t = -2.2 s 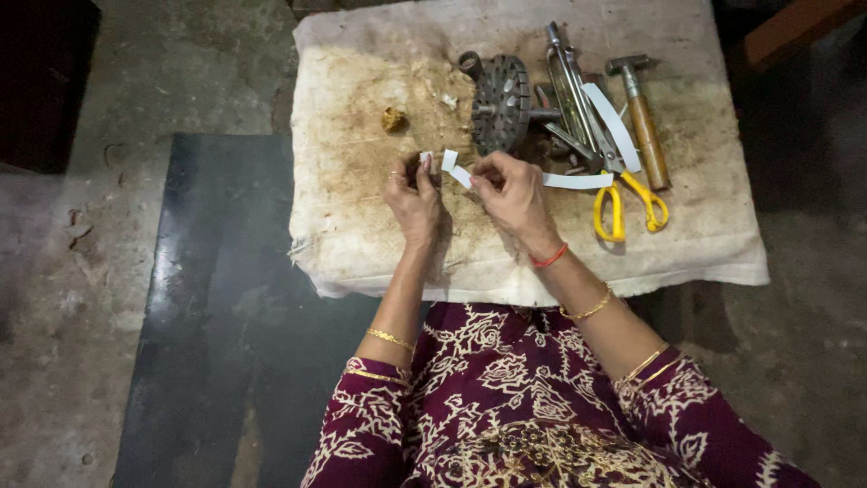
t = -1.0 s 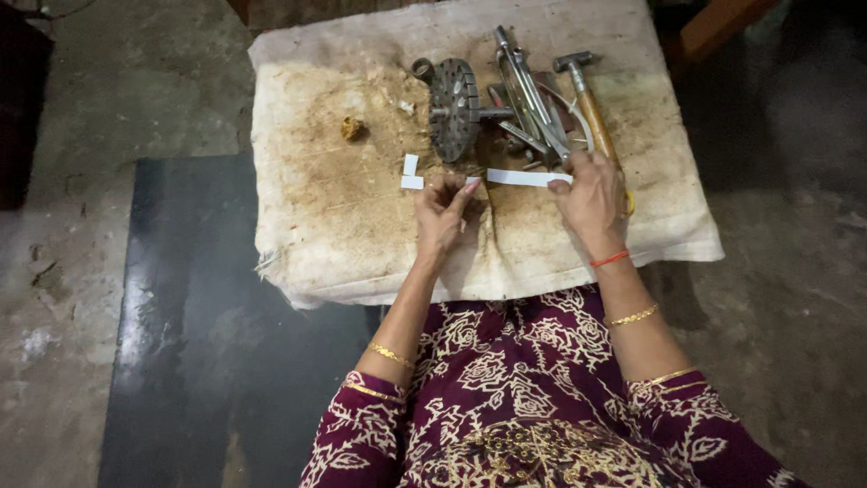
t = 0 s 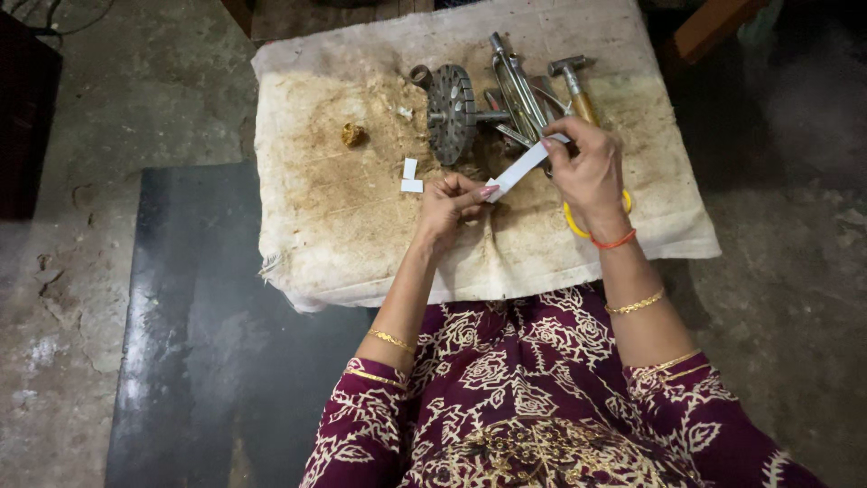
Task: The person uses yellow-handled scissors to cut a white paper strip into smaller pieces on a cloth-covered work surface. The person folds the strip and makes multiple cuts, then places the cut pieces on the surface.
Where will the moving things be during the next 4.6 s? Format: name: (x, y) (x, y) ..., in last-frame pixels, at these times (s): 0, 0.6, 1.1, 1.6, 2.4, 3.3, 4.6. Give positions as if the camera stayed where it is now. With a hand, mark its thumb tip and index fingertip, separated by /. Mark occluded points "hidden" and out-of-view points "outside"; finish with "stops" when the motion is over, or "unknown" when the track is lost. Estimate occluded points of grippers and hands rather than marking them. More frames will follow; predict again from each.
right hand: (546, 138)/(548, 130) (499, 182)/(495, 181) (498, 180)/(497, 183) (504, 178)/(500, 180) stops

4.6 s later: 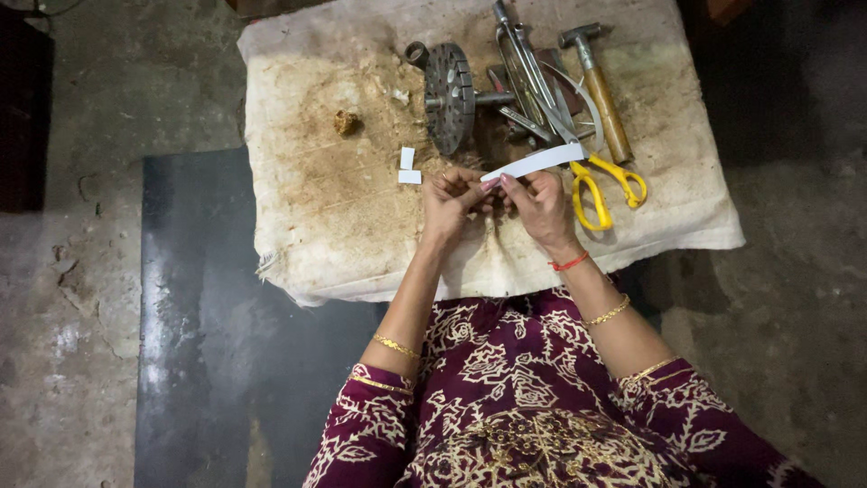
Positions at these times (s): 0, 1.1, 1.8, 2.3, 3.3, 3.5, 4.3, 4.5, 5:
yellow-handled scissors: (583, 163) (583, 163) (570, 161) (586, 209) (530, 224) stops
long white paper strip: (534, 161) (527, 158) (518, 148) (515, 148) (535, 159) stops
right hand: (505, 178)/(498, 180) (496, 176)/(491, 174) (577, 191)/(591, 158) (604, 248)/(604, 213) (546, 240)/(532, 244) (544, 240)/(531, 245) (532, 240)/(526, 241) stops

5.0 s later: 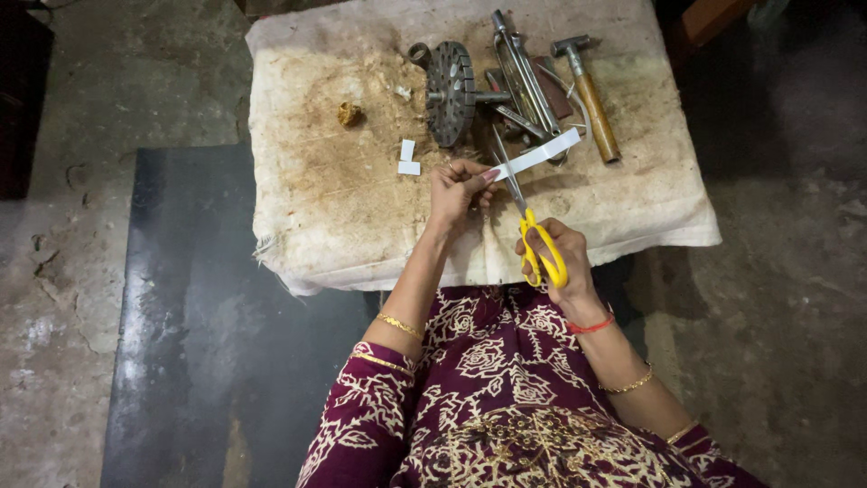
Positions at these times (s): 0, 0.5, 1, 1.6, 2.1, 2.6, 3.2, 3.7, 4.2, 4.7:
yellow-handled scissors: (527, 216) (527, 214) (525, 213) (528, 214) (523, 215) (526, 209) (526, 210) (526, 208) (526, 205) (556, 196)
long white paper strip: (536, 155) (538, 164) (523, 160) (535, 155) (536, 153) (541, 159) (541, 161) (542, 163) (542, 163) (551, 165)
left hand: (492, 172)/(490, 172) (494, 175)/(493, 176) (491, 173)/(493, 172) (487, 173)/(487, 170) (488, 172)/(487, 170) (492, 174)/(490, 175) (492, 176)/(494, 175) (496, 178)/(493, 178) (495, 177)/(496, 176) (446, 166)/(443, 167)
right hand: (532, 229)/(528, 239) (528, 228)/(529, 236) (530, 225)/(527, 234) (535, 233)/(524, 226) (531, 233)/(519, 221) (533, 220)/(522, 221) (528, 219)/(522, 226) (526, 217)/(521, 225) (526, 214)/(523, 224) (548, 216)/(559, 196)

